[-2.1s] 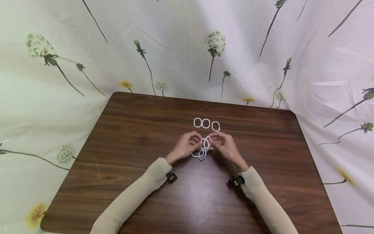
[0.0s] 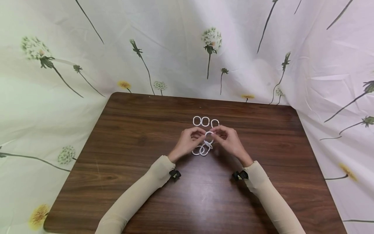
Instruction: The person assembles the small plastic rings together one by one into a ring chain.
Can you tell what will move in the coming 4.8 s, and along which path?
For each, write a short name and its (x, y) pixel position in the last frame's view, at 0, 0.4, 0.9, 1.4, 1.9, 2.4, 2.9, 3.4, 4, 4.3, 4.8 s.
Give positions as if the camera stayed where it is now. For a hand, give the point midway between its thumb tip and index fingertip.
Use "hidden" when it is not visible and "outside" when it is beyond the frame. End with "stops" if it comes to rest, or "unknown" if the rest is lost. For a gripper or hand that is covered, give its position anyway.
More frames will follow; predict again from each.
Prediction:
white plastic ring: (215, 124) (215, 124) (215, 124) (215, 124) (215, 124) (216, 123) (217, 125) (220, 130) (218, 135) (218, 136) (216, 139)
right hand: (203, 133) (204, 130) (208, 124) (208, 123) (206, 123) (206, 123) (207, 125) (214, 126) (214, 132) (214, 133) (211, 135)

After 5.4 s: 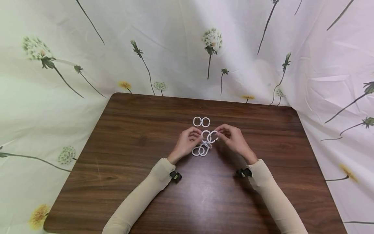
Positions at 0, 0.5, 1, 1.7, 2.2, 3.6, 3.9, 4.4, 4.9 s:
white plastic ring: (213, 136) (211, 134) (210, 134) (208, 135) (207, 133) (208, 131) (208, 132) (206, 131) (204, 132)
left hand: (195, 136) (196, 137) (195, 137) (196, 137) (196, 137) (196, 129) (198, 130) (195, 131) (193, 132)
right hand: (208, 133) (208, 131) (206, 132) (204, 133) (204, 130) (203, 126) (202, 126) (204, 121) (202, 119)

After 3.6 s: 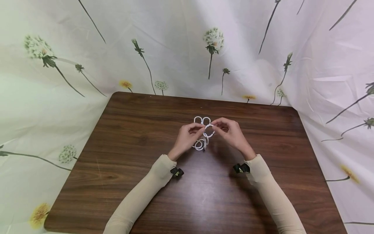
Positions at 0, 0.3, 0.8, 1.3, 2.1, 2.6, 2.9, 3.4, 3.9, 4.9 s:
white plastic ring: (206, 121) (206, 121) (206, 121) (206, 121) (206, 121) (206, 121) (207, 121) (209, 123) (210, 127) (213, 124)
right hand: (204, 126) (203, 126) (204, 121) (203, 119) (200, 120) (198, 121) (199, 121) (199, 121) (205, 123) (210, 122)

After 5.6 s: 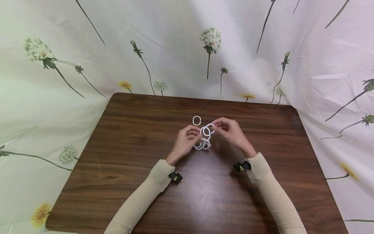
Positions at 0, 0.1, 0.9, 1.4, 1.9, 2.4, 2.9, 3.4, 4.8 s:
white plastic ring: (209, 129) (209, 130) (209, 127) (210, 128) (209, 130) (207, 131) (204, 131) (201, 131) (199, 131)
right hand: (205, 127) (205, 128) (207, 124) (205, 124) (203, 126) (200, 127) (198, 121) (195, 117) (189, 120)

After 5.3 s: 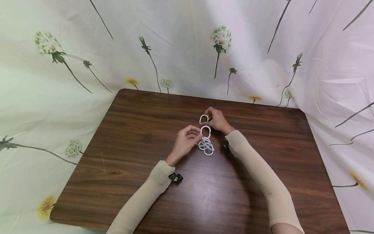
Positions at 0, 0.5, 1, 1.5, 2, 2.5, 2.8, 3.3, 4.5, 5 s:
white plastic ring: (205, 132) (207, 132) (208, 131) (208, 130) (210, 130) (210, 130) (210, 129) (210, 129) (211, 132) (213, 132)
white plastic ring: (204, 120) (209, 122) (216, 124) (220, 123) (221, 122) (216, 125) (214, 126) (214, 126) (217, 123) (216, 123)
right hand: (196, 119) (200, 120) (210, 120) (216, 118) (217, 118) (212, 122) (210, 123) (209, 123) (214, 120) (213, 120)

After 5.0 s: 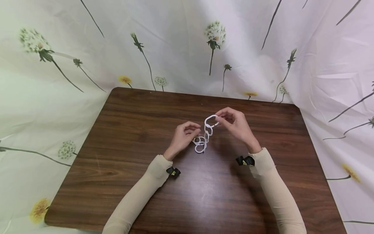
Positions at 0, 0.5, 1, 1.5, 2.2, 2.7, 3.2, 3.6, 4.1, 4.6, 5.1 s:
white plastic ring chain: (200, 143) (202, 139) (202, 138) (200, 135) (200, 131) (199, 130) (200, 127) (200, 124) (198, 122) (197, 125) (195, 125)
white plastic ring: (207, 136) (209, 135) (211, 133) (216, 128) (219, 123) (220, 123) (223, 121) (225, 120) (225, 119) (221, 125) (219, 125)
white plastic ring: (209, 130) (212, 128) (215, 127) (223, 122) (229, 119) (232, 119) (233, 118) (236, 118) (236, 118) (232, 124) (229, 124)
white plastic ring: (212, 121) (215, 119) (219, 118) (230, 114) (239, 113) (242, 113) (244, 112) (246, 113) (248, 115) (242, 122) (239, 123)
left hand: (192, 129) (185, 131) (184, 133) (180, 134) (178, 133) (178, 131) (178, 128) (176, 125) (171, 124) (169, 123) (168, 123)
right hand: (209, 117) (212, 116) (216, 115) (228, 111) (237, 109) (239, 110) (241, 109) (243, 111) (244, 114) (239, 118) (236, 120)

